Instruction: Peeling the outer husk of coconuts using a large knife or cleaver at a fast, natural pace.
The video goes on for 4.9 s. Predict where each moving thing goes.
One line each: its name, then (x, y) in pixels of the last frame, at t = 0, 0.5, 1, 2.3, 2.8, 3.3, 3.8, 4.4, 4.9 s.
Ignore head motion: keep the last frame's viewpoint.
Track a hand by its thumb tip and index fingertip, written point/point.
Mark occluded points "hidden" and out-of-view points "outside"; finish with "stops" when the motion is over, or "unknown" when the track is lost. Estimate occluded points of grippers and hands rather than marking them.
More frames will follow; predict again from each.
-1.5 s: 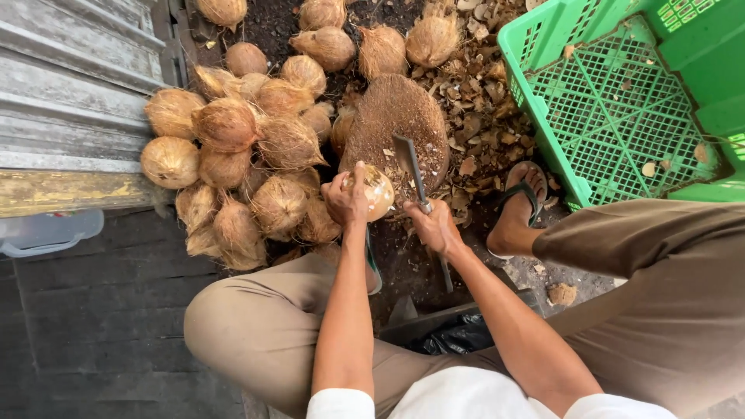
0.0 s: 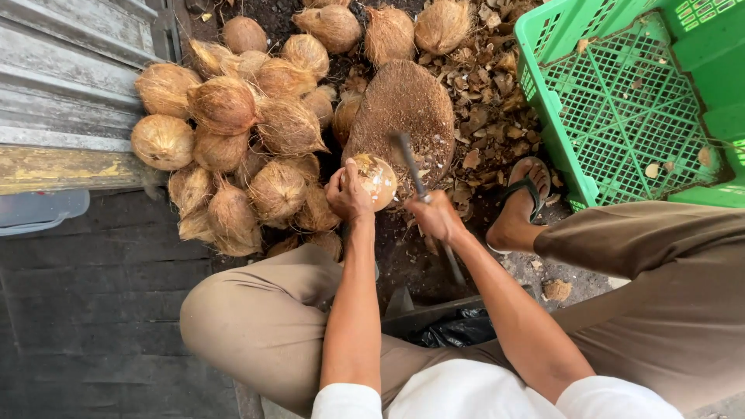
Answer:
partly peeled coconut: (372, 183) (369, 179) (366, 178) (394, 171) (404, 166) (409, 157) (399, 155) (393, 161) (392, 156)
long-handled cleaver: (419, 186) (414, 186) (411, 187) (429, 174) (451, 174) (455, 168) (444, 156) (458, 148) (433, 165)
left hand: (353, 162)/(349, 170) (351, 160)/(347, 167) (338, 156)/(340, 167) (395, 152)/(387, 152) (391, 141)/(390, 147) (390, 134)/(392, 140) (384, 136)/(383, 141) (375, 136)/(375, 141) (384, 127)/(378, 135)
right hand: (407, 200)/(415, 216) (410, 212)/(423, 228) (403, 203)/(416, 221) (420, 188)/(429, 200) (439, 188)/(452, 202) (442, 176)/(454, 193) (429, 165)/(442, 183) (444, 160)/(452, 178) (422, 178)/(433, 194)

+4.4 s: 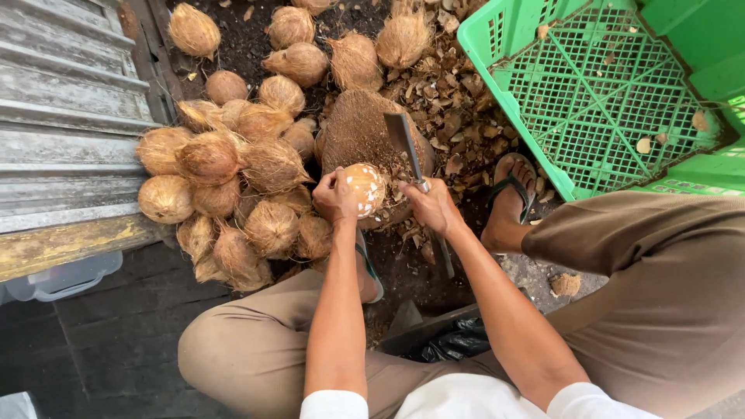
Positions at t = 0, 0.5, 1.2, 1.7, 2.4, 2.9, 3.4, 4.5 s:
long-handled cleaver: (417, 172) (397, 191) (390, 193) (397, 198) (396, 190) (401, 187) (412, 189) (402, 195)
right hand: (404, 186)/(414, 203) (388, 205)/(401, 220) (380, 203)/(395, 217) (390, 215)/(404, 229) (388, 211)/(395, 223) (390, 202)/(401, 220) (404, 201)/(411, 212) (390, 206)/(403, 225)

